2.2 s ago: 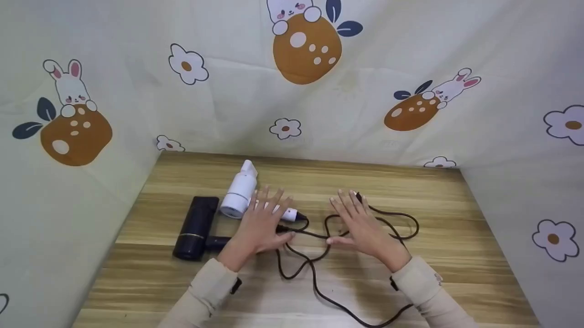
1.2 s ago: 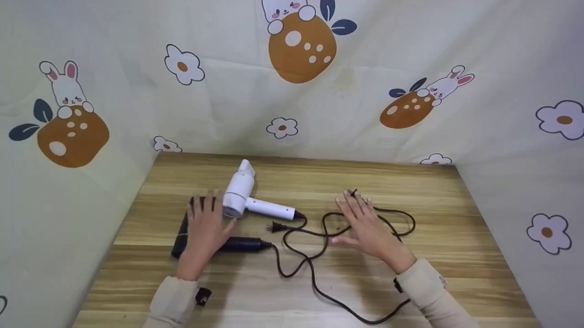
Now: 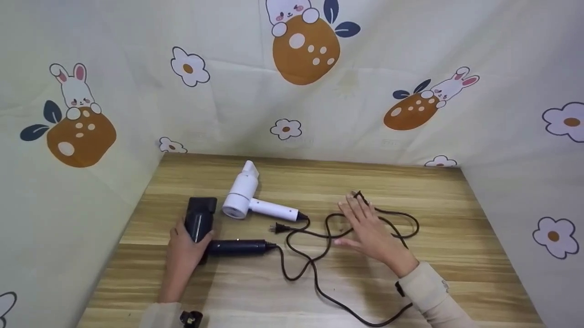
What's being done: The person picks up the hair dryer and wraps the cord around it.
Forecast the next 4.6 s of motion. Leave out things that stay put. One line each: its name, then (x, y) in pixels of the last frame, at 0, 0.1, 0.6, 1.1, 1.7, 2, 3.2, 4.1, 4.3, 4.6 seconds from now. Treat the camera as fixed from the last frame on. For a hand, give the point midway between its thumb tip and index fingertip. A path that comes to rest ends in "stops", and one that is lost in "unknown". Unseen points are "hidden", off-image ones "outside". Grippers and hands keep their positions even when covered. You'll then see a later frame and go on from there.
black hair dryer: (197, 230) (196, 229) (199, 223) (212, 215) (237, 218) (241, 220) (232, 217) (256, 228) stops
left hand: (192, 226) (190, 226) (197, 222) (211, 213) (236, 211) (244, 214) (231, 211) (258, 225) stops
right hand: (335, 224) (336, 224) (332, 227) (319, 233) (322, 244) (324, 252) (329, 244) (346, 245) (345, 244) (342, 240)

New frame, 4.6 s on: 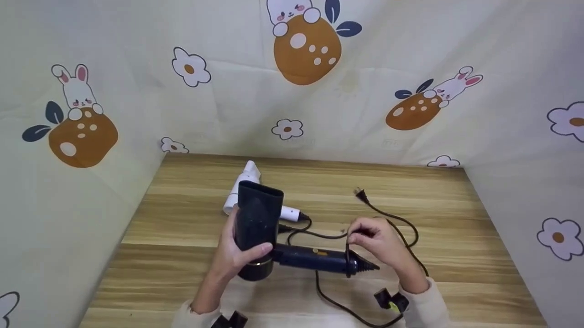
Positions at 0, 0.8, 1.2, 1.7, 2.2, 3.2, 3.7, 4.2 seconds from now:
black hair dryer: (257, 231) (242, 221) (238, 216) (254, 222) (257, 229) (244, 227) (242, 217) (239, 211)
left hand: (258, 228) (241, 215) (239, 210) (256, 216) (258, 224) (245, 221) (241, 210) (242, 205)
right hand: (343, 241) (328, 245) (336, 251) (337, 248) (342, 242) (331, 237) (324, 243) (328, 253)

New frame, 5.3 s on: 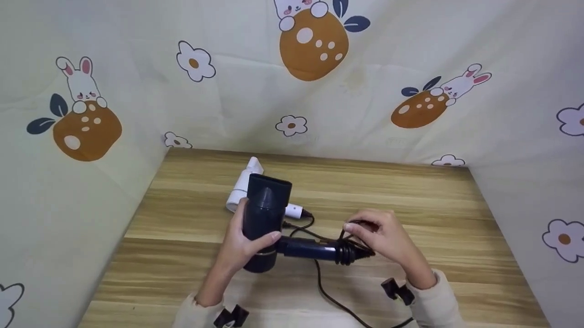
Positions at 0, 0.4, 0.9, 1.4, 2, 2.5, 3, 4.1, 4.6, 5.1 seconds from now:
black hair dryer: (265, 224) (262, 226) (256, 221) (251, 214) (241, 206) (250, 209) (267, 218) (261, 221) (247, 209) (243, 205)
left hand: (268, 220) (264, 222) (257, 216) (251, 207) (242, 198) (253, 202) (269, 212) (262, 219) (248, 203) (245, 198)
right hand: (343, 230) (341, 232) (335, 233) (332, 241) (328, 246) (333, 240) (337, 240) (330, 241) (321, 247) (331, 254)

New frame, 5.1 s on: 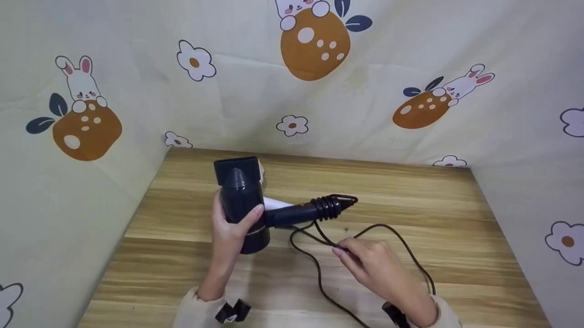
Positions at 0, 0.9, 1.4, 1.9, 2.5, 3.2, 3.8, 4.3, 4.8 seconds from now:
black hair dryer: (244, 206) (273, 224) (269, 226) (260, 220) (253, 212) (270, 215) (273, 220) (278, 226) (281, 228)
left hand: (246, 198) (275, 222) (271, 225) (262, 217) (256, 206) (273, 210) (277, 217) (281, 226) (283, 230)
right hand: (332, 255) (337, 240) (334, 243) (331, 256) (322, 258) (322, 263) (327, 241) (329, 241) (319, 249)

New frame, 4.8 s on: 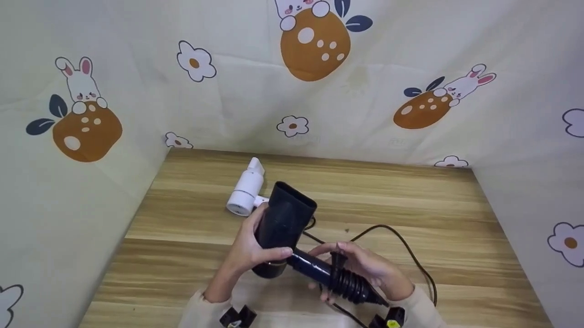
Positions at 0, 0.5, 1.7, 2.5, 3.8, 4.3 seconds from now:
black hair dryer: (281, 230) (286, 218) (396, 181) stops
white hair dryer: (245, 189) (245, 189) (245, 189) (247, 188) (257, 182) (260, 179)
left hand: (283, 231) (283, 221) (236, 200) (233, 193) (248, 197) (253, 196)
right hand: (319, 251) (326, 238) (409, 203) (402, 209) (350, 223) (347, 212)

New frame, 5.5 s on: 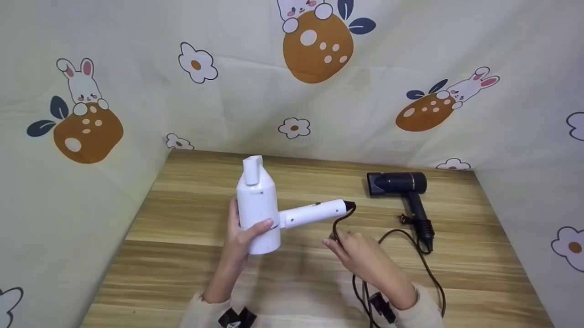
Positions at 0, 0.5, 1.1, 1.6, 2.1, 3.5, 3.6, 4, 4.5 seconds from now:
white hair dryer: (258, 207) (257, 216) (249, 211) (243, 202) (253, 206) (263, 221) (262, 219) (259, 212) (248, 202)
left hand: (256, 209) (252, 216) (248, 219) (241, 206) (249, 207) (259, 221) (258, 221) (255, 214) (245, 205)
right hand: (326, 245) (345, 232) (342, 223) (335, 240) (348, 235) (345, 238) (347, 235) (345, 227) (327, 232)

